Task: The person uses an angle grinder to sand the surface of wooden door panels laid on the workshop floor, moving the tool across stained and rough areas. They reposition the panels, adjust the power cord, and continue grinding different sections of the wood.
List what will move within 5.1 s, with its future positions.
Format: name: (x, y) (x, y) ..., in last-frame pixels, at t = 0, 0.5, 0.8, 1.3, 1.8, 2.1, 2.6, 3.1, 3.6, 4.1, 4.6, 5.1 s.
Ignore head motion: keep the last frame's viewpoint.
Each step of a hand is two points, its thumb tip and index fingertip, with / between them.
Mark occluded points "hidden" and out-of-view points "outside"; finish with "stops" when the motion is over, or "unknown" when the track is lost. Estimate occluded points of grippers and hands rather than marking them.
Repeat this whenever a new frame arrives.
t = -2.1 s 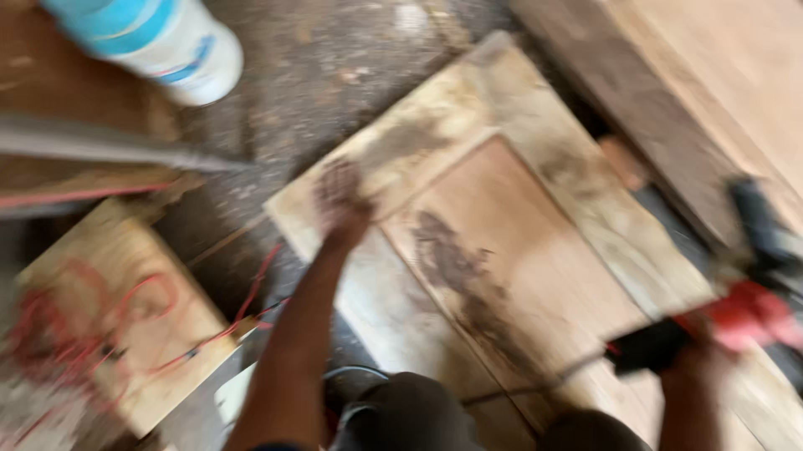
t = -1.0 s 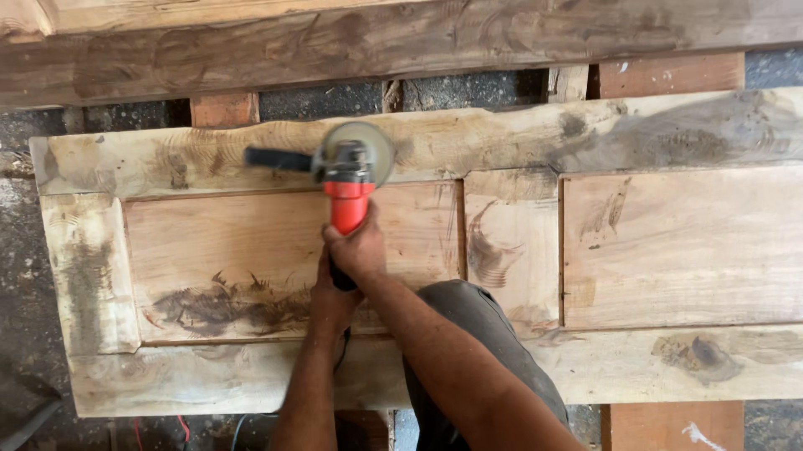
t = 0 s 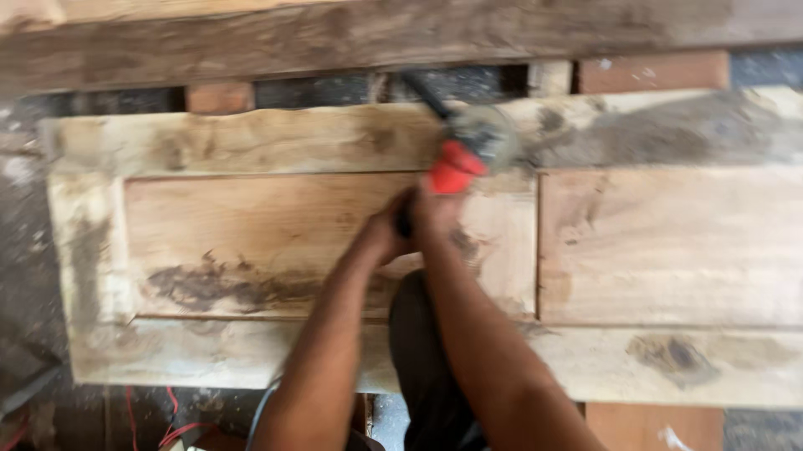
red and black angle grinder: (454, 168) (343, 172) (206, 180) (472, 155) (302, 200) (429, 163) (154, 156) (442, 158) (568, 129) (604, 126) (430, 125) (565, 140)
left hand: (424, 248)/(408, 192) (356, 239)/(322, 205) (280, 232)/(242, 216) (429, 238)/(406, 191) (343, 251)/(310, 226) (385, 246)/(364, 201) (235, 209)/(192, 197) (445, 220)/(416, 179) (547, 215)/(520, 164) (559, 217)/(547, 163) (487, 183)/(453, 164) (564, 230)/(537, 183)
right hand: (420, 171)/(461, 163) (315, 193)/(356, 168) (207, 217)/(242, 171) (440, 167)/(466, 160) (299, 225)/(335, 192) (398, 173)/(422, 164) (135, 185)/(177, 146) (411, 168)/(452, 150) (529, 142)/(544, 138) (559, 129)/(576, 137) (417, 149)/(454, 117) (528, 157)/(558, 140)

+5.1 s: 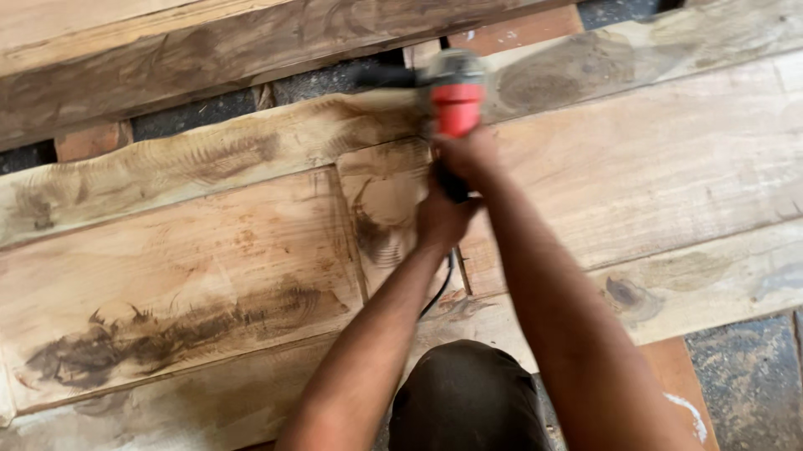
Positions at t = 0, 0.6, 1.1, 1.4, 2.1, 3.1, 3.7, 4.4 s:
red and black angle grinder: (457, 110) (502, 134) (433, 152) (435, 166) (498, 179) (539, 220) (512, 295) (537, 140)
left hand: (483, 198)/(446, 160) (489, 237)/(450, 191) (465, 235)/(423, 199) (472, 236)/(424, 195) (502, 255)/(467, 206) (557, 309)/(497, 247) (561, 355)/(505, 302) (420, 328)/(392, 294)
right hand: (427, 135)/(453, 114) (465, 156)/(478, 151) (410, 174)/(437, 149) (429, 182)/(453, 158) (470, 190)/(493, 175) (517, 229)/(529, 213) (497, 322)/(509, 284) (519, 170)/(537, 136)

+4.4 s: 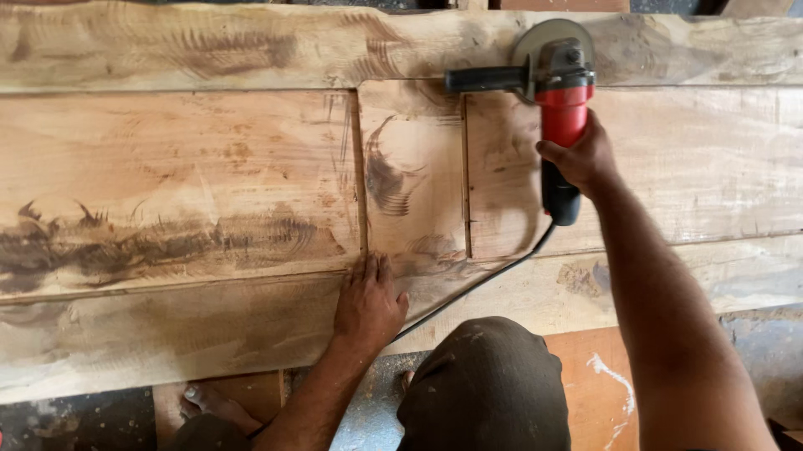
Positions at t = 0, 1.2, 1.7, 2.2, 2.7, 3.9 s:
red and black angle grinder: (563, 118) (440, 334) (461, 425) (514, 226) (460, 156) (543, 129)
left hand: (409, 285)/(384, 247) (426, 414)/(410, 339) outside/(403, 408) (455, 273)/(470, 195) (403, 194)/(407, 128) (541, 177)/(548, 150)
right hand: (539, 145)/(563, 114) (416, 333)/(451, 310) (455, 419)/(461, 409) (538, 215)/(522, 201) (479, 125)/(472, 129) (512, 120)/(551, 132)

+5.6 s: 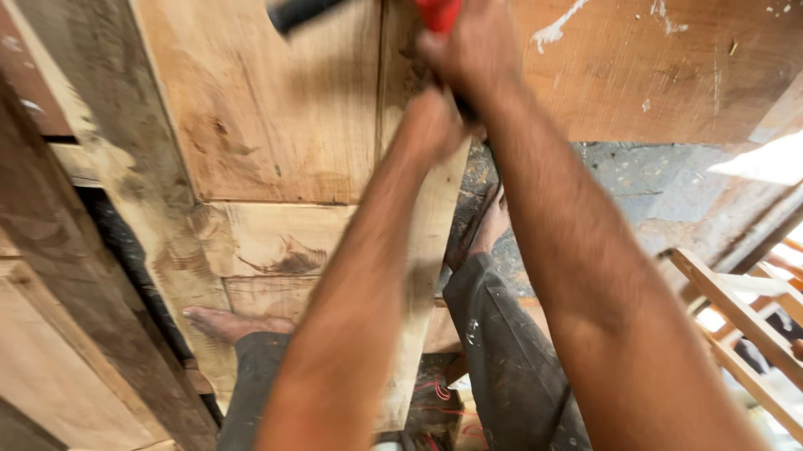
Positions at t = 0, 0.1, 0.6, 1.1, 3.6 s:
red and black angle grinder: (438, 13) (440, 47) (440, 169) (462, 28) (206, 124)
left hand: (481, 104)/(464, 95) (438, 143)/(428, 123) (401, 155)/(384, 158) outside (182, 121)/(138, 98)
right hand: (428, 49)/(461, 8) (428, 74)/(473, 10) (440, 189)/(454, 137) (439, 56)/outside (234, 151)/(200, 76)

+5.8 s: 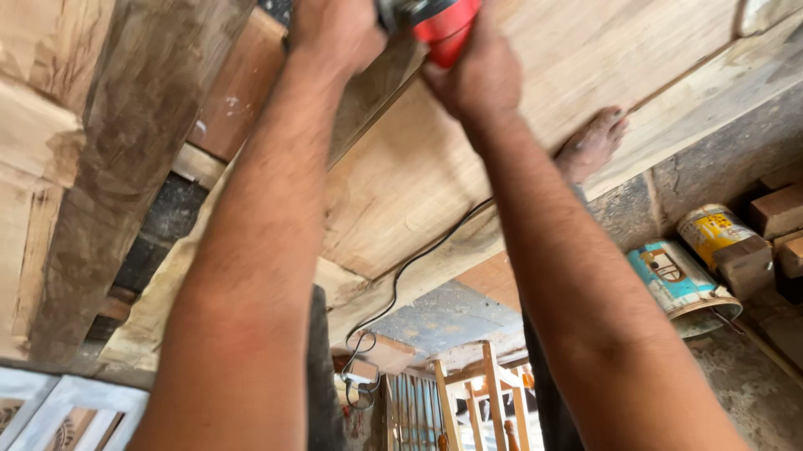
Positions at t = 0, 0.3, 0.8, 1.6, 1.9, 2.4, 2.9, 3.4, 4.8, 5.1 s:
red and black angle grinder: (448, 28) (319, 159) (445, 103) (456, 142) (373, 149) (276, 227) (479, 238) (461, 348) outside outside
black power cord: (397, 282) (397, 282) (397, 282) (397, 282) (397, 282) (397, 282) (397, 282) (397, 282) (313, 262) (187, 288)
left hand: (375, 33)/(366, 2) (297, 157)/(284, 147) (374, 115)/(371, 115) (371, 113)/(372, 125) (309, 139)/(310, 114) (296, 244)/(285, 241) (350, 157)/(331, 146) (374, 262)/(374, 177) outside outside
right hand: (426, 56)/outside (329, 181)/(332, 125) (433, 131)/(455, 86) (435, 153)/(473, 120) (368, 162)/(393, 126) (297, 248)/(309, 203) (545, 300)/(632, 256) (454, 428)/(658, 425) (267, 298)/(332, 283) outside

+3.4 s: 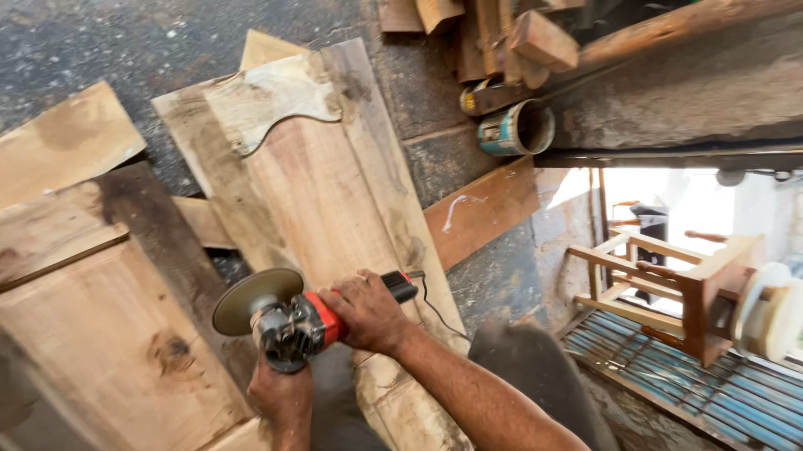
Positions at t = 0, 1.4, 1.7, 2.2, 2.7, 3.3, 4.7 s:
red and black angle grinder: (324, 318) (201, 333) (206, 328) (280, 364) (306, 283) (325, 265) (240, 191)
black power cord: (439, 316) (402, 351) (384, 442) (455, 388) (457, 275) stops
left hand: (298, 329)/(275, 318) (228, 304)/(212, 297) (235, 306)/(220, 301) (263, 304)/(250, 301) (270, 294)/(259, 297) (294, 279)/(287, 275) (215, 208)/(207, 207)
right hand: (326, 333)/(324, 291) (342, 377)/(356, 346) outside (617, 449)/(625, 439) (369, 309)/(374, 273) (370, 278)/(357, 261) (284, 216)/(259, 186)

